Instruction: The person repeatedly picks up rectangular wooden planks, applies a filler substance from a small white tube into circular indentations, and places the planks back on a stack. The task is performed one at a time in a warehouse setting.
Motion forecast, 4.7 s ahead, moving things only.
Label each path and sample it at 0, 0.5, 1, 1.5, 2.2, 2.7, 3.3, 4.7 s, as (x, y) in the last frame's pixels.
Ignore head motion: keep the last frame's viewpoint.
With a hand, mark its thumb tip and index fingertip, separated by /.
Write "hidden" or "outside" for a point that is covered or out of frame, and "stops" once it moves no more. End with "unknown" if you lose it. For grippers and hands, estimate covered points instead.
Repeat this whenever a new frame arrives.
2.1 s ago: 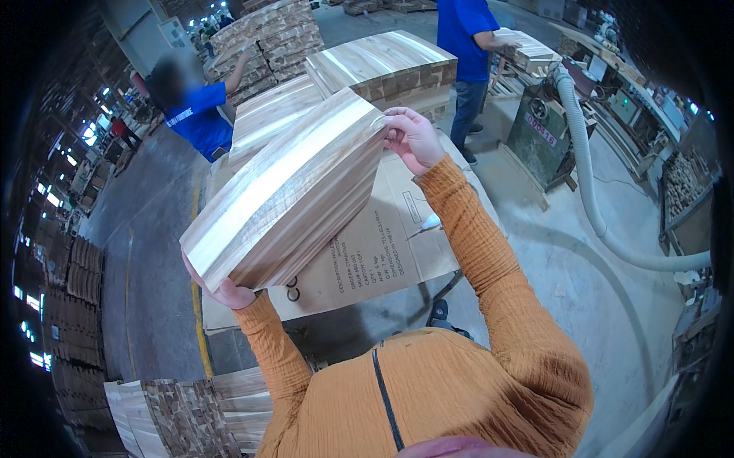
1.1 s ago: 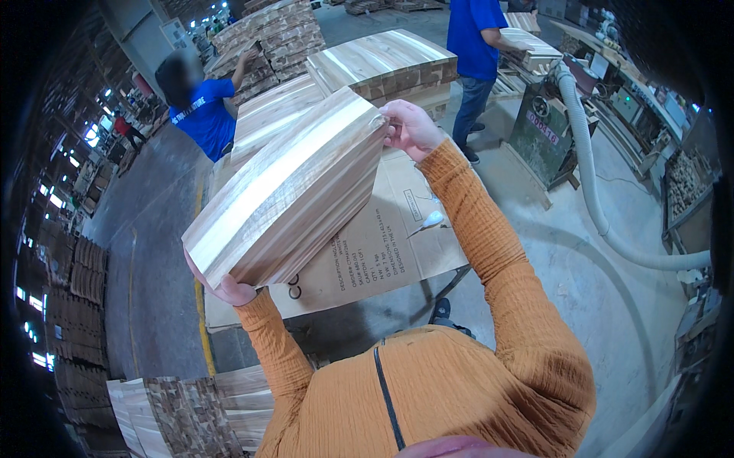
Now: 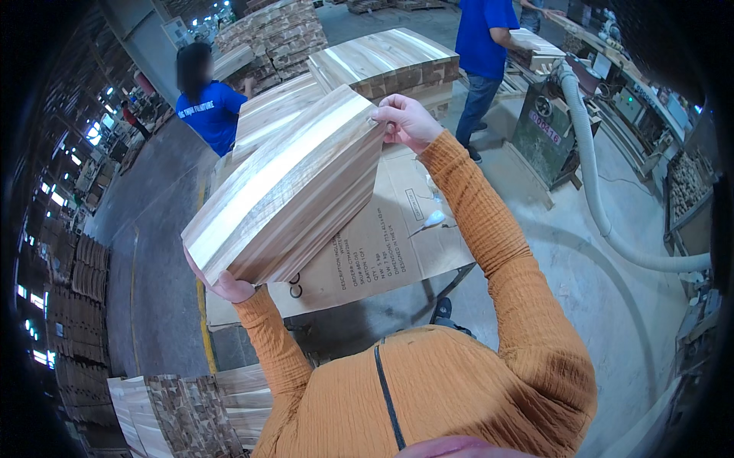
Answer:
small white glue bottle with nozzle: (435, 219) (435, 219) (432, 219) (460, 149) (420, 93) (416, 93) (421, 92) (430, 92)
right hand: (372, 110)/(379, 108) (447, 173)/(444, 176) (437, 224)/(433, 217) (461, 156)/(461, 153) (428, 89)/(430, 92) (421, 89)/(424, 91) (423, 89)/(426, 90) (431, 88)/(434, 91)

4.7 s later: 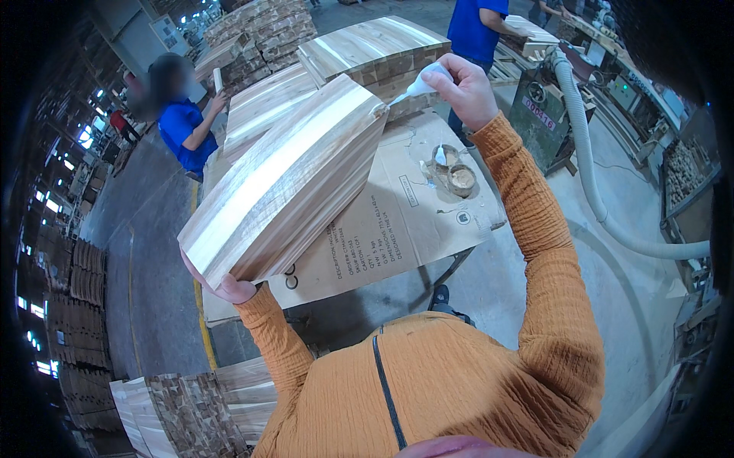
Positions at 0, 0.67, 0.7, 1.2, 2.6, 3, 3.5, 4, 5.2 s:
small white glue bottle with nozzle: (425, 81) (425, 81) (424, 82) (454, 132) (438, 216) stops
left hand: (221, 277)/(185, 243) (219, 278)/(187, 243) (219, 278)/(187, 243) (212, 268)/(183, 235) (202, 254)/(185, 228) (206, 259)/(188, 233) (208, 265)/(185, 233) (206, 263)/(182, 233) (203, 270)/(187, 241)
right hand: (425, 76)/(428, 79) (423, 77)/(425, 81) (424, 77)/(425, 81) (456, 137)/(453, 134) (465, 187)/(467, 183) (403, 113)/(401, 111) (367, 107)/(362, 102) (362, 112)/(356, 94) (360, 115)/(354, 104)

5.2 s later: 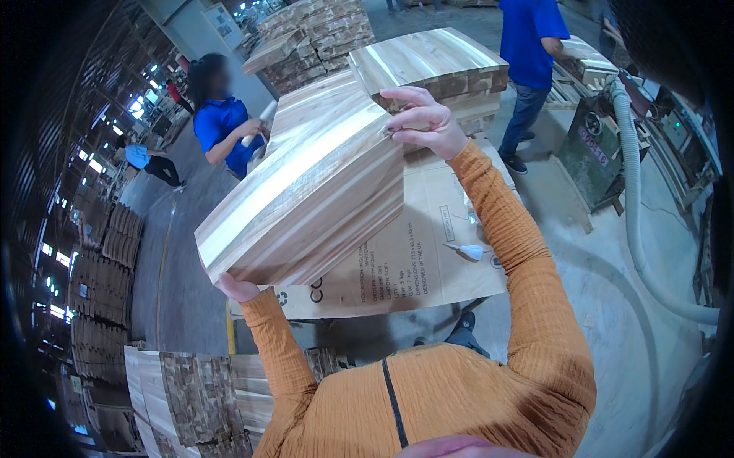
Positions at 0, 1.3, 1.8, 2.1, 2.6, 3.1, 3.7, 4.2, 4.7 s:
striped wooden plank: (310, 200) (308, 201) (312, 196) (308, 199) (299, 210) stops
small white glue bottle with nozzle: (471, 252) (471, 252) (471, 252) (476, 248) (477, 242) (495, 224) (444, 96) (432, 91) (427, 90)
left hand: (221, 275)/(211, 242) (217, 274)/(212, 243) (223, 273)/(212, 239) (223, 270)/(210, 235) (232, 279)/(210, 241) (231, 264)/(208, 234) stops
right hand: (396, 140)/(390, 127) (392, 136)/(388, 130) (467, 216)/(468, 214) (478, 259)/(483, 253) (475, 250)/(488, 255) (501, 224)/(504, 225) (460, 79)/(460, 79) (439, 78)/(445, 77) (434, 75)/(440, 76)

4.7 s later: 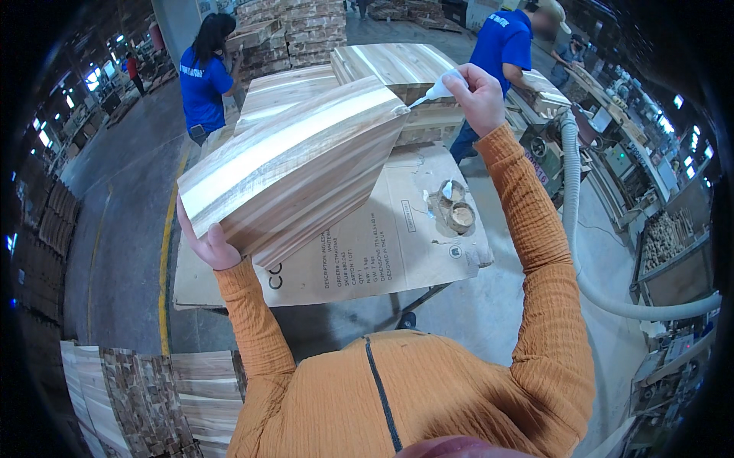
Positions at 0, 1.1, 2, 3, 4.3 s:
small white glue bottle with nozzle: (444, 87) (444, 86) (447, 86) (448, 86) (467, 245)
right hand: (445, 78)/(446, 80) (442, 78)/(444, 81) (445, 76)/(448, 81) (447, 77)/(448, 80) (465, 253)/(473, 247)

